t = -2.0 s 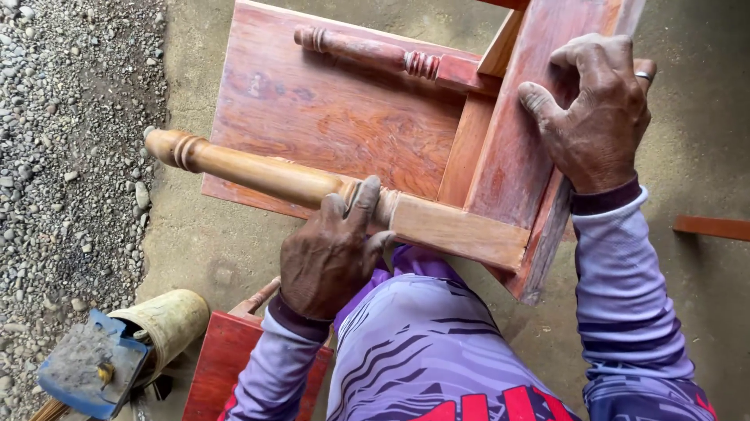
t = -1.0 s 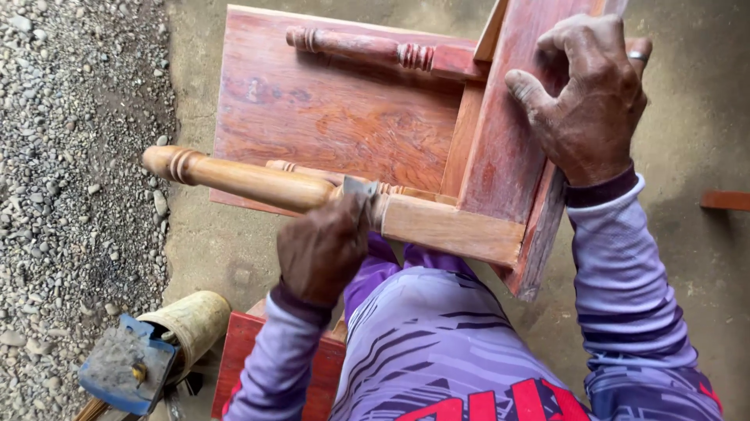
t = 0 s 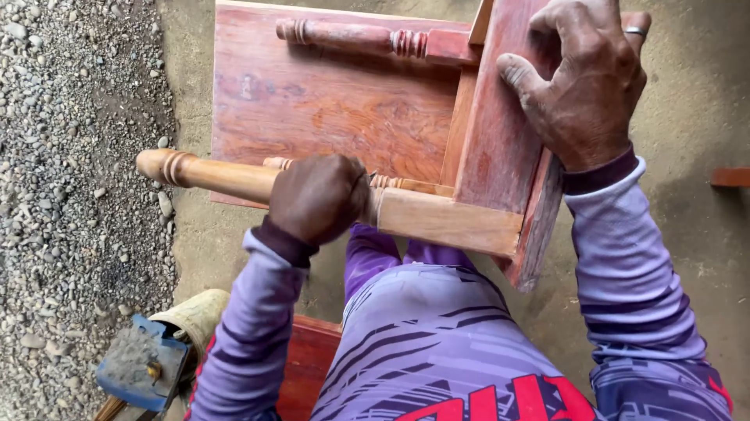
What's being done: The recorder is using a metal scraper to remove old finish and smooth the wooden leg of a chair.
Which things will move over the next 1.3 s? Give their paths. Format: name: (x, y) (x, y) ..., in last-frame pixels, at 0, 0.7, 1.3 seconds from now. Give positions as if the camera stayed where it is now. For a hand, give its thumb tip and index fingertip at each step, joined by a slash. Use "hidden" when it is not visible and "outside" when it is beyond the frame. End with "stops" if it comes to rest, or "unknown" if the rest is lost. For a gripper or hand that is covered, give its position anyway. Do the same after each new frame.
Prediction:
left hand: (365, 180)/(345, 196) (360, 192)/(346, 203) (372, 183)/(361, 189)

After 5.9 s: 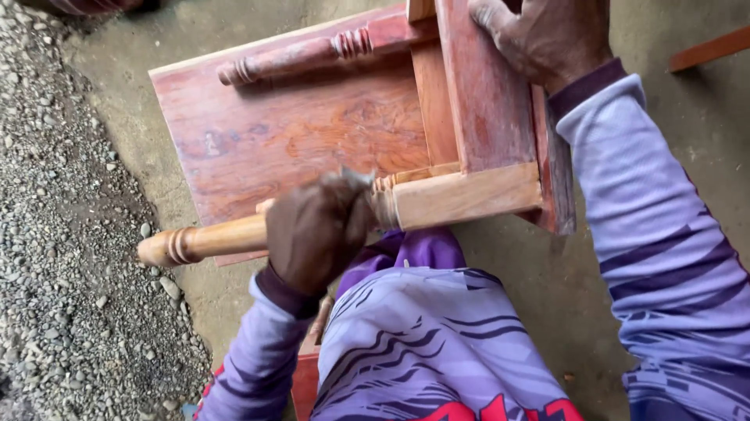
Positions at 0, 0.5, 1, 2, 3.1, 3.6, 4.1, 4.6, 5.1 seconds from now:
left hand: (367, 193)/(358, 195) (377, 184)/(363, 189) (380, 186)/(369, 185) (396, 175)/(385, 190) (397, 186)/(386, 200) (394, 184)/(379, 202) (381, 187)/(360, 200) (379, 200)/(364, 210) (373, 204)/(360, 213)

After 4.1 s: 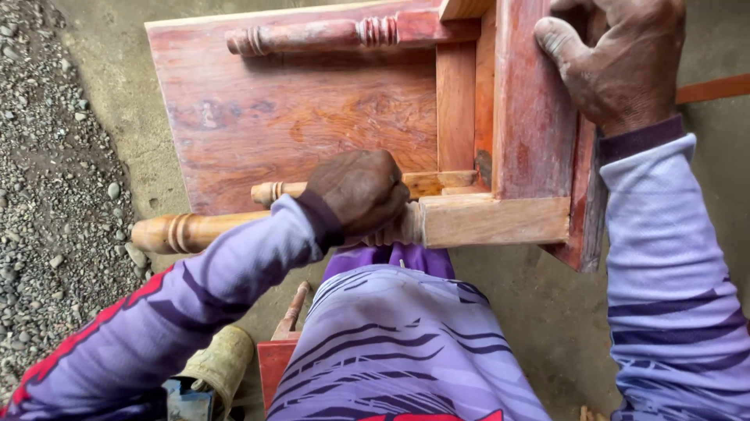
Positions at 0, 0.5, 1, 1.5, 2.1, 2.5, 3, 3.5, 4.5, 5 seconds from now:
small gray scraper: hidden hidden (386, 187) (393, 189) (403, 194) (391, 223) (392, 205) (401, 210) (387, 246) (385, 251)
left hand: (406, 194)/(379, 204) (405, 210)/(386, 217) (399, 214)/(383, 221) (401, 222)/(392, 222) (417, 230)/(410, 204) (404, 234)/(391, 211) (408, 229)/(394, 210) (411, 227)/(398, 207) (405, 248)/(391, 237) (389, 268)/(394, 234)
right hand: (559, 37)/(574, 21) (566, 37)/(583, 21) (561, 34)/(599, 18) (561, 23)/(593, 8) (586, 5)/outside outside outside outside outside outside

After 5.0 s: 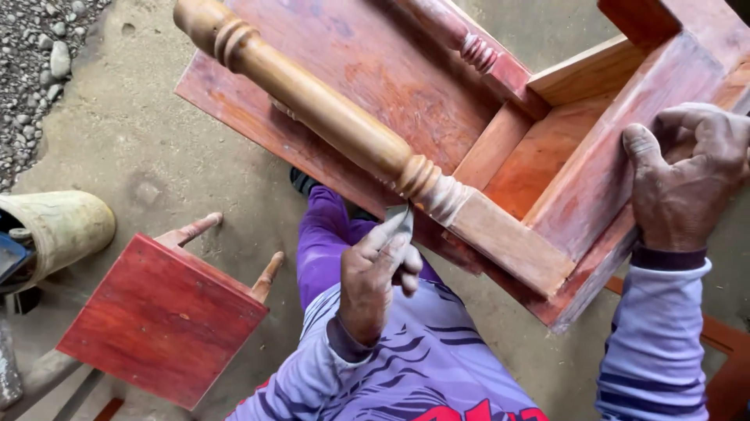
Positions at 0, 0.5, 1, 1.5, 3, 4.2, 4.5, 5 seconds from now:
small gray scraper: (400, 219) (409, 206) (413, 206) (415, 206) (415, 209) (436, 205) (428, 206) (424, 207)
left hand: (399, 233)/(412, 212) (400, 212)/(419, 200) (401, 209)/(413, 214) (405, 204)/(415, 207) (417, 211)/(439, 221) (441, 208)/(461, 218) (434, 209)/(454, 220) (425, 209)/(442, 223)
right hand: (642, 147)/(662, 143) (641, 144)/(665, 137) (645, 147)/(665, 144) (647, 145)/(668, 140) (645, 143)/(670, 133) (636, 142)/(664, 128) (634, 141)/(662, 126) (642, 139)/(671, 126)

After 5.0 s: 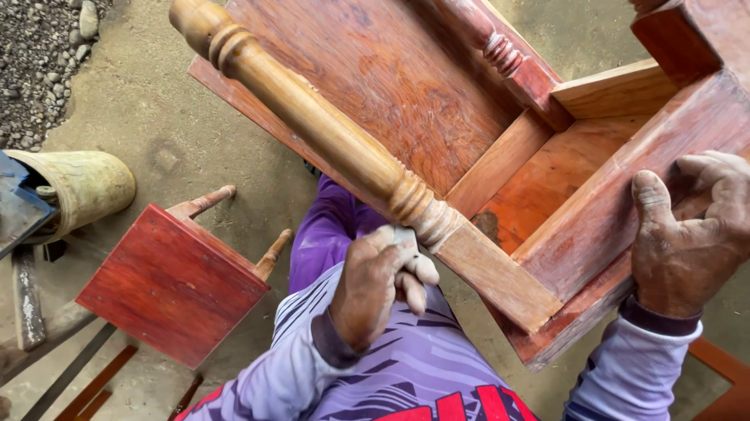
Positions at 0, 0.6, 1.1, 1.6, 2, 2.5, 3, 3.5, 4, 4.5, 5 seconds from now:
small gray scraper: (403, 236) (398, 233) (397, 227) (388, 243) (408, 212) (410, 213) (379, 233) (414, 202) (427, 188) stops
left hand: (403, 240)/(419, 254) (397, 231)/(413, 245) (397, 229)/(410, 237) (377, 235)/(384, 244) (394, 221)/(408, 221) (386, 228)/(407, 225) (378, 239)/(384, 244) (383, 223)/(395, 228) (382, 210)/(379, 233) (385, 199)/(387, 217) (384, 208)/(374, 230)
right hand: (642, 195)/(675, 188) (651, 196)/(677, 189) (650, 195)/(679, 190) (654, 201)/(683, 198) (656, 194)/(687, 193) (652, 206)/(678, 205) (644, 212)/(668, 210) (645, 203)/(674, 202) (643, 198)/(673, 196) (644, 196)/(678, 195) (644, 184)/(675, 186)

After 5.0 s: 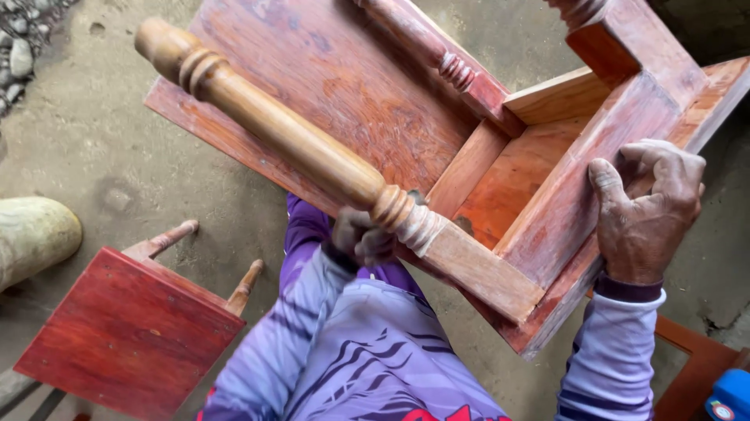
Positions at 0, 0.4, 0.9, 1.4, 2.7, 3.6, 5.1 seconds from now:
small gray scraper: (414, 198) (419, 190) (418, 200) (420, 202) (356, 256) (398, 236) (421, 207)
left hand: (373, 221)/(366, 243) (371, 212)/(367, 235) (349, 196)/(348, 215) (373, 192)/(376, 212) (362, 278)/(359, 264) (381, 258)/(399, 244) (403, 245)/(416, 220)
right hand: (600, 170)/(625, 168) (603, 176)/(624, 173) (596, 176)/(619, 173) (594, 173)/(620, 170) (608, 185)/(629, 180) (612, 189)/(627, 192) (597, 188)/(622, 186)

